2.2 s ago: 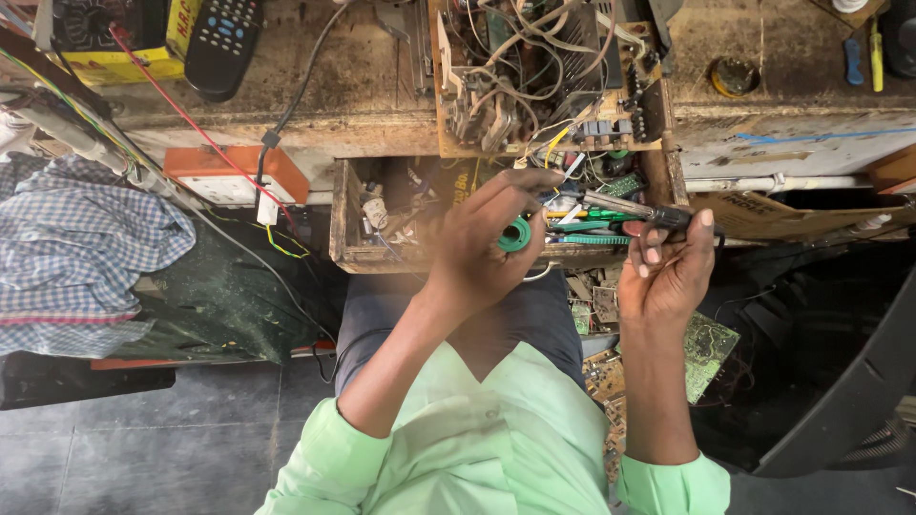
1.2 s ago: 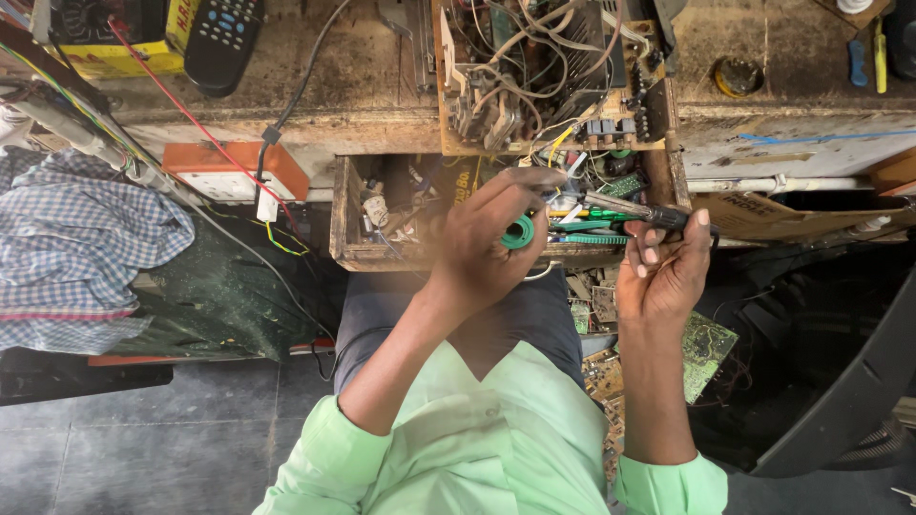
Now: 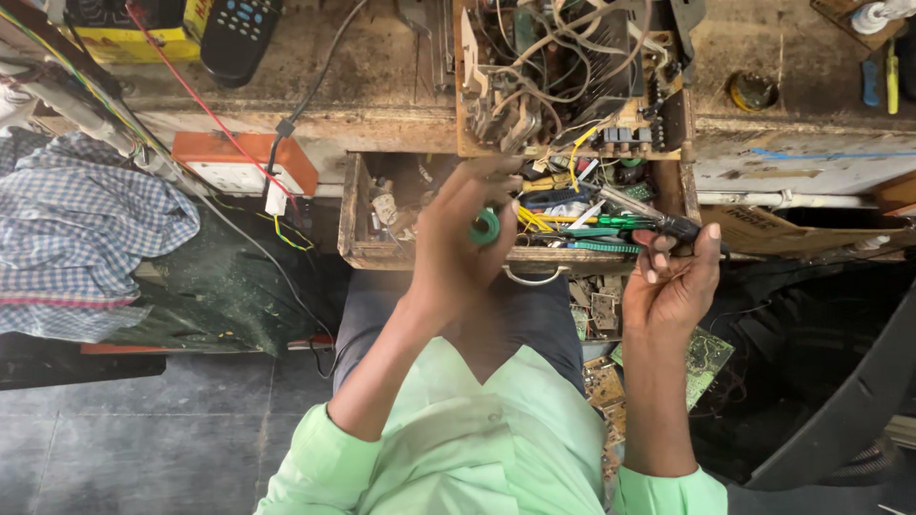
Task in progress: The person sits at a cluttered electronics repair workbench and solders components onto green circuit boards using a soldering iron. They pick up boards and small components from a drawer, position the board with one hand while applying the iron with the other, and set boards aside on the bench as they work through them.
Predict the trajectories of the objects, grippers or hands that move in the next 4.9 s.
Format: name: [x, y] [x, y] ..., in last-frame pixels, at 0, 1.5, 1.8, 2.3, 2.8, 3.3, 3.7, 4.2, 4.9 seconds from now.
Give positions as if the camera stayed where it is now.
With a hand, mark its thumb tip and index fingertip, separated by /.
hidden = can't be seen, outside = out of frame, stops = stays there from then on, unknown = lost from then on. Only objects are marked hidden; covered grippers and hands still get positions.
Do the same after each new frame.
black-handled soldering iron: [664, 222] [712, 230] [715, 234] [716, 236] [718, 235] [747, 245] [849, 250] [819, 220] [798, 219]
green solder wire spool: [485, 226] [553, 233] [555, 236] [554, 236] [555, 236] [550, 234] [576, 258] [567, 254] [550, 235]
thin wire bundle with white connector: [570, 154] [617, 183] [617, 188] [616, 189] [618, 189] [619, 193] [662, 230] [649, 236] [645, 233]
left hand: [515, 207]/[507, 201] [589, 212]/[575, 206] [590, 214]/[575, 209] [589, 217]/[577, 210] [590, 213]/[578, 209] [592, 211]/[585, 205] [638, 244]/[637, 240] [631, 245]/[628, 236] [611, 236]/[610, 224]
right hand: [723, 235]/[686, 240] [784, 248]/[747, 240] [789, 251]/[748, 240] [788, 251]/[751, 238] [790, 252]/[754, 234] [819, 261]/[772, 265] [863, 332]/[890, 281] [653, 263]/[806, 257] [659, 266]/[790, 251]

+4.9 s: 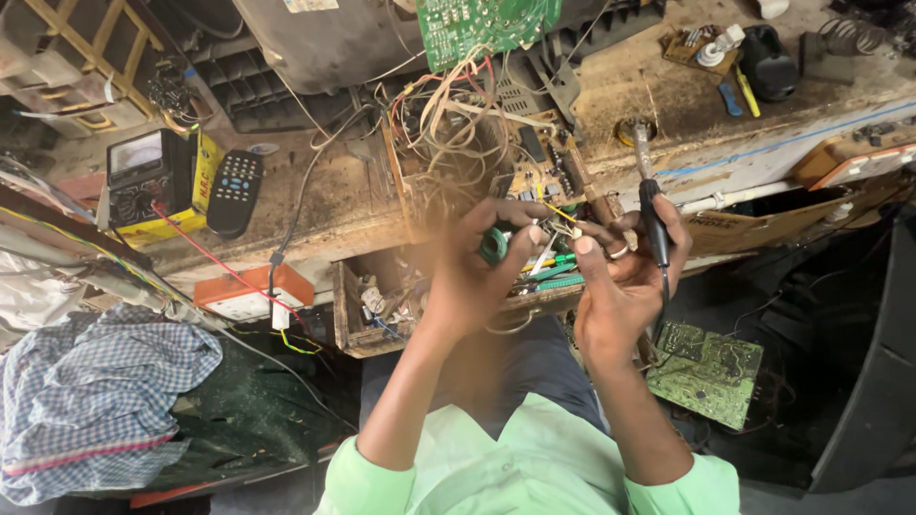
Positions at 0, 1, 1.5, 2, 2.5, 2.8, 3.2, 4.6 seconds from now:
black-handled soldering iron: [648, 189] [624, 198] [617, 194] [620, 198] [622, 202] [624, 201] [619, 192] [627, 181]
green solder wire spool: [492, 245] [471, 244] [472, 251] [476, 268] [489, 288] [502, 287] [506, 282] [505, 280]
thin wire bundle with white connector: [563, 229] [535, 243] [533, 246] [534, 249] [524, 254] [530, 249] stops
left hand: [532, 233]/[530, 226] [515, 229]/[517, 212] [517, 244]/[512, 231] [511, 253]/[504, 243] [496, 235]/[501, 251] [520, 229]/[521, 241] stops
right hand: [577, 247]/[656, 211] [550, 260]/[627, 220] [546, 262]/[624, 216] [549, 266]/[628, 221] [542, 273]/[622, 227] [546, 272]/[623, 226] [554, 262]/[628, 214] [559, 258]/[632, 211]

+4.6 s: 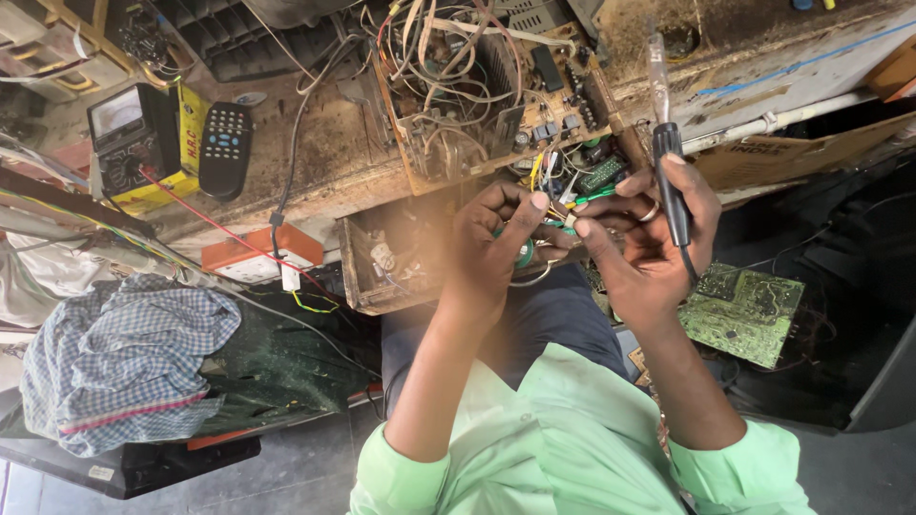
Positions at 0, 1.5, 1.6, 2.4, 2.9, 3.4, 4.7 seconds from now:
black-handled soldering iron: [666, 136] [719, 215] [714, 214] [709, 208] [707, 204] [702, 202] [673, 175]
right hand: [584, 226]/[671, 172] [836, 223]/[773, 226] [826, 220]/[765, 224] [814, 218]/[757, 218] [815, 211]/[753, 212] [804, 212]/[748, 214] [693, 235]/[712, 195]

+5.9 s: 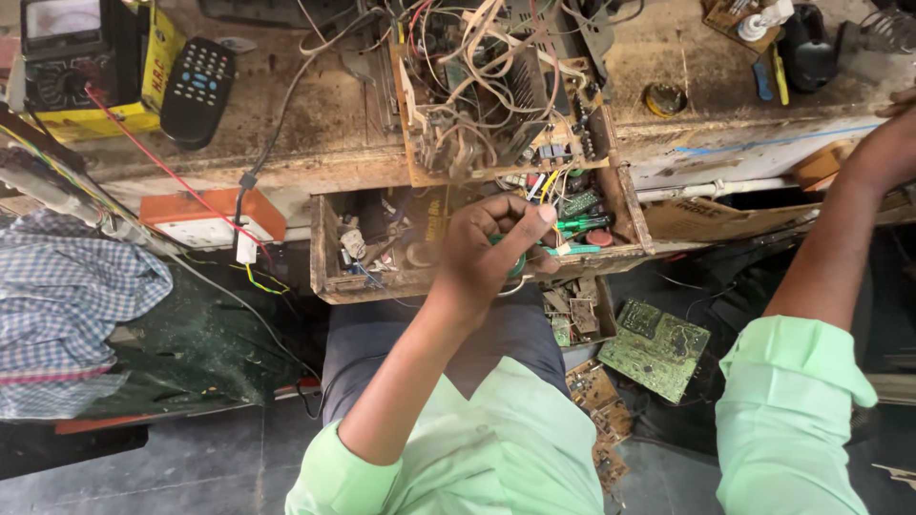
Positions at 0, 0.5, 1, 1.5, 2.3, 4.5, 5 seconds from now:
green solder wire spool: [514, 263] [490, 265] [468, 251] [453, 243] [455, 233] hidden hidden
thin wire bundle with white connector: [557, 236] [530, 225] [505, 214] [475, 200] [486, 188] hidden hidden
left hand: [545, 212]/[549, 227] [531, 264]/[534, 232] [505, 230]/[495, 212] [469, 219]/[451, 191] [481, 210]/[476, 184] unknown

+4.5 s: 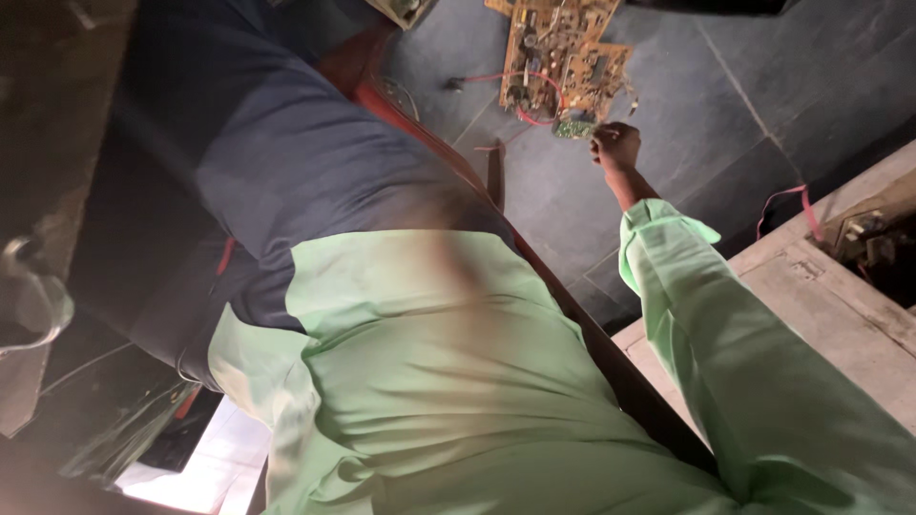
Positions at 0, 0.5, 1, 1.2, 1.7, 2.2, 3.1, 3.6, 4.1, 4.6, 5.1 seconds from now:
brown and green circuit board with red wires: [564, 74] [564, 74] [554, 100] [521, 49] [376, 260] [147, 442] outside [157, 467] [188, 437] [259, 393] [254, 380]
right hand: [587, 119]/[587, 120] [537, 118]/[536, 98] [563, 101]/[573, 102] [572, 70]/[591, 73] [517, 48]/[549, 36] [160, 219]/[211, 185] unknown

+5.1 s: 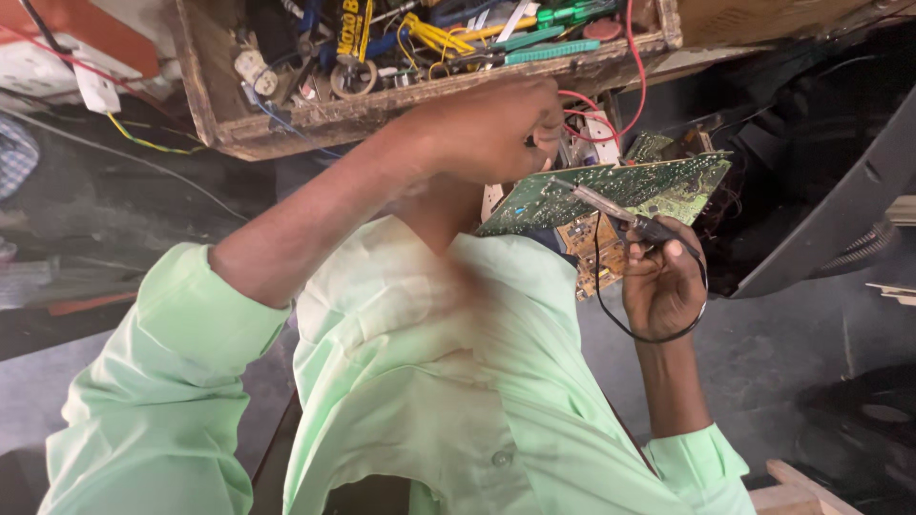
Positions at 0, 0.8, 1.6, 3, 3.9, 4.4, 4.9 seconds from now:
black-handled soldering iron: [640, 226] [644, 223] [647, 232] [631, 233] [638, 231] [634, 232] [664, 228]
left hand: [540, 160]/[543, 137] [543, 144]/[526, 137] [553, 149]/[538, 131] [547, 149]/[527, 133] [539, 134]/[532, 127] stops
right hand: [676, 246]/[663, 221] [675, 247]/[662, 217] [674, 257]/[675, 229] [657, 261]/[657, 228] [667, 258]/[661, 227] [668, 257]/[660, 225] [711, 249]/[690, 221]

